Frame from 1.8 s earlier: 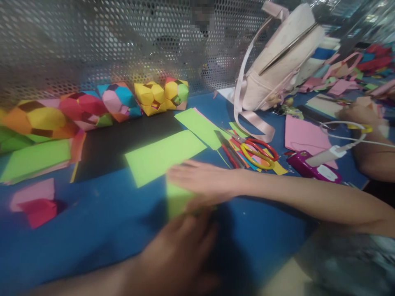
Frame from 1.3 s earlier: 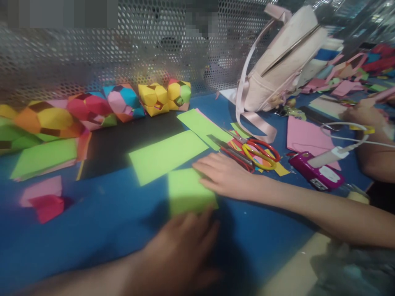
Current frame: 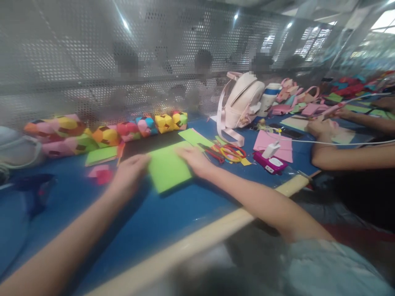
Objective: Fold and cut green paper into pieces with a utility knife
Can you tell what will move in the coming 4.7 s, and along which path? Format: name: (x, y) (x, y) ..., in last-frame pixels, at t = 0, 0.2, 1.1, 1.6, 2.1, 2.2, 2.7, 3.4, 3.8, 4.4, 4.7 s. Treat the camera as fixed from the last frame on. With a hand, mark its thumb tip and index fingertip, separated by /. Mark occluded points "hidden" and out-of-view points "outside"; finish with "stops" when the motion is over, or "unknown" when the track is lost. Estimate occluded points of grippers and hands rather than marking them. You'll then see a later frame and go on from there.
folded green paper: (170, 170) (172, 170) (172, 171) (165, 160) (169, 159) (169, 159) (173, 182) (168, 192) (169, 196) (164, 188) (157, 189)
left hand: (156, 157)/(154, 161) (170, 168)/(169, 168) (177, 179)/(176, 185) (171, 172)/(169, 177) (169, 168)/(165, 169) (167, 167)/(163, 169) (167, 170)/(170, 173) (170, 169)/(170, 177) (172, 174)/(170, 183) (164, 165)/(159, 176) (159, 162)/(152, 175)
right hand: (173, 150)/(174, 158) (178, 152)/(177, 160) (180, 158)/(186, 168) (179, 155)/(181, 156) (179, 161)/(187, 166) (179, 161)/(187, 166) (179, 162)/(182, 166) (175, 175)/(176, 180) (173, 177)/(175, 183) (177, 172)/(181, 176) (175, 184)/(177, 182)

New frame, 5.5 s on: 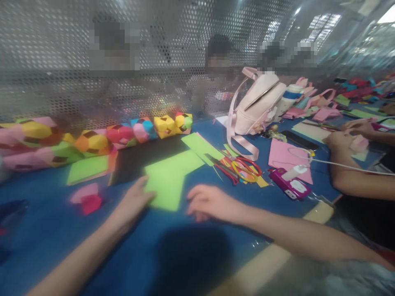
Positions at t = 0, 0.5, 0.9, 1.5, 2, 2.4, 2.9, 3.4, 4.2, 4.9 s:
folded green paper: (165, 188) (168, 209) (175, 215) (177, 211) (177, 214) (177, 215) (180, 208) (180, 213) (181, 207) (182, 206)
red and black utility knife: (225, 171) (221, 168) (222, 168) (213, 187) (216, 189) (215, 186) (215, 191) (221, 206) (221, 211) (221, 216)
left hand: (160, 194)/(156, 179) (157, 205)/(161, 187) (165, 203)/(162, 206) (166, 199)/(162, 208) (167, 198)/(166, 204) (159, 204)/(172, 201) (168, 207)/(175, 200) (170, 206)/(177, 198) (178, 222)/(191, 215) (180, 221)/(192, 213)
right hand: (191, 207)/(190, 201) (227, 174)/(223, 170) (227, 175)/(221, 167) (224, 190)/(214, 184) (226, 192)/(216, 187) (228, 190)/(218, 183) (226, 194)/(215, 188) (231, 209)/(218, 203) (229, 214)/(218, 209) (236, 223)/(224, 216)

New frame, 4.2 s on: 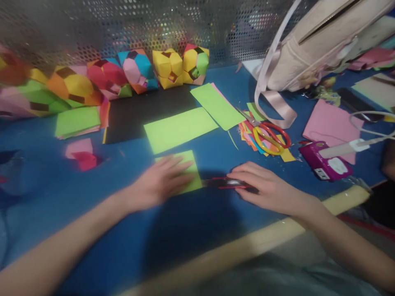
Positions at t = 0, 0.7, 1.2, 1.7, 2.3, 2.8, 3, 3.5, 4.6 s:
red and black utility knife: (230, 183) (230, 188) (228, 193) (227, 197) (224, 201) (221, 205) (220, 207) (216, 208) (205, 212)
left hand: (179, 186)/(194, 181) (181, 186)/(195, 179) (182, 185)/(194, 179) (183, 185)/(194, 179) (186, 185)/(193, 178) (184, 185)/(193, 179) (184, 185)/(193, 179) (185, 185)/(184, 180) (178, 183)/(184, 179)
right hand: (238, 186)/(226, 180) (245, 196)/(231, 187) (243, 200)/(231, 190) (242, 204)/(229, 193) (238, 209)/(227, 196) (236, 213)/(223, 200) (235, 214)/(221, 201) (230, 216)/(218, 203) (220, 216)/(210, 204)

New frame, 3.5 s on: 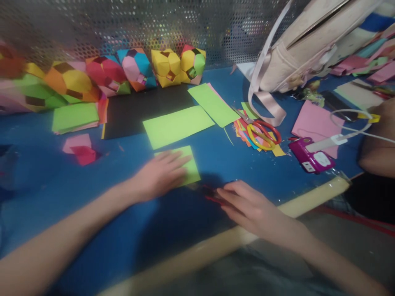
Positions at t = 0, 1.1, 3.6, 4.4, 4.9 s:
folded green paper: (183, 167) (182, 169) (181, 170) (177, 167) (173, 144)
red and black utility knife: (213, 195) (203, 198) (254, 154) stops
right hand: (226, 205)/(215, 194) (216, 205)/(207, 195) (184, 158)/(186, 157) (182, 155)/(178, 140) (197, 126)/(194, 125)

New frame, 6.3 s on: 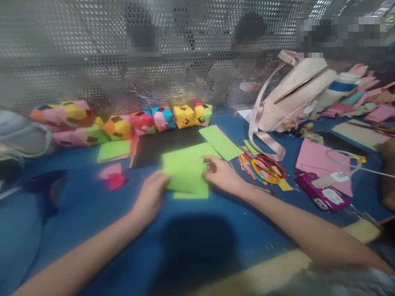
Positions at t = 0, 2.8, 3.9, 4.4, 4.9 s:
folded green paper: (184, 173) (113, 149) (116, 151) stops
rectangular green paper sheet: (197, 152) (197, 152) (184, 155) (198, 173) (197, 186)
right hand: (203, 175)/(196, 161) (199, 179)/(194, 181) (198, 181)/(197, 186) (212, 146)/(215, 153) (207, 152)/(211, 162)

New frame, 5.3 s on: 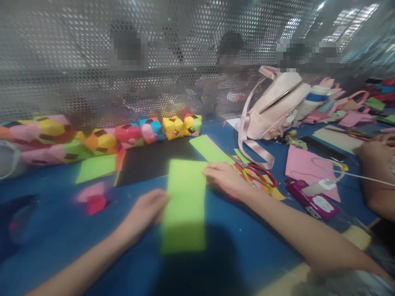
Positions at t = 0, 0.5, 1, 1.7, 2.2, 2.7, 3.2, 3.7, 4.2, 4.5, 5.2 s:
rectangular green paper sheet: (185, 206) (173, 208) (168, 211) (168, 212) (169, 211) (172, 208) (171, 208) (169, 207) (166, 209) (166, 204) (160, 212)
left hand: (172, 195)/(168, 205) (164, 193)/(165, 193) (159, 187)/(163, 188) (164, 194)/(167, 191) (161, 196)/(165, 192) unknown
right hand: (199, 165)/(207, 176) (194, 202)/(188, 207) (184, 219)/(184, 222) (184, 226)/(183, 229) (187, 231)/(184, 235) (192, 231)/(182, 233) (192, 231)/(179, 232) (184, 226)/(180, 227) (181, 215)/(178, 217) (169, 245)/(153, 225) (167, 240)/(159, 206)

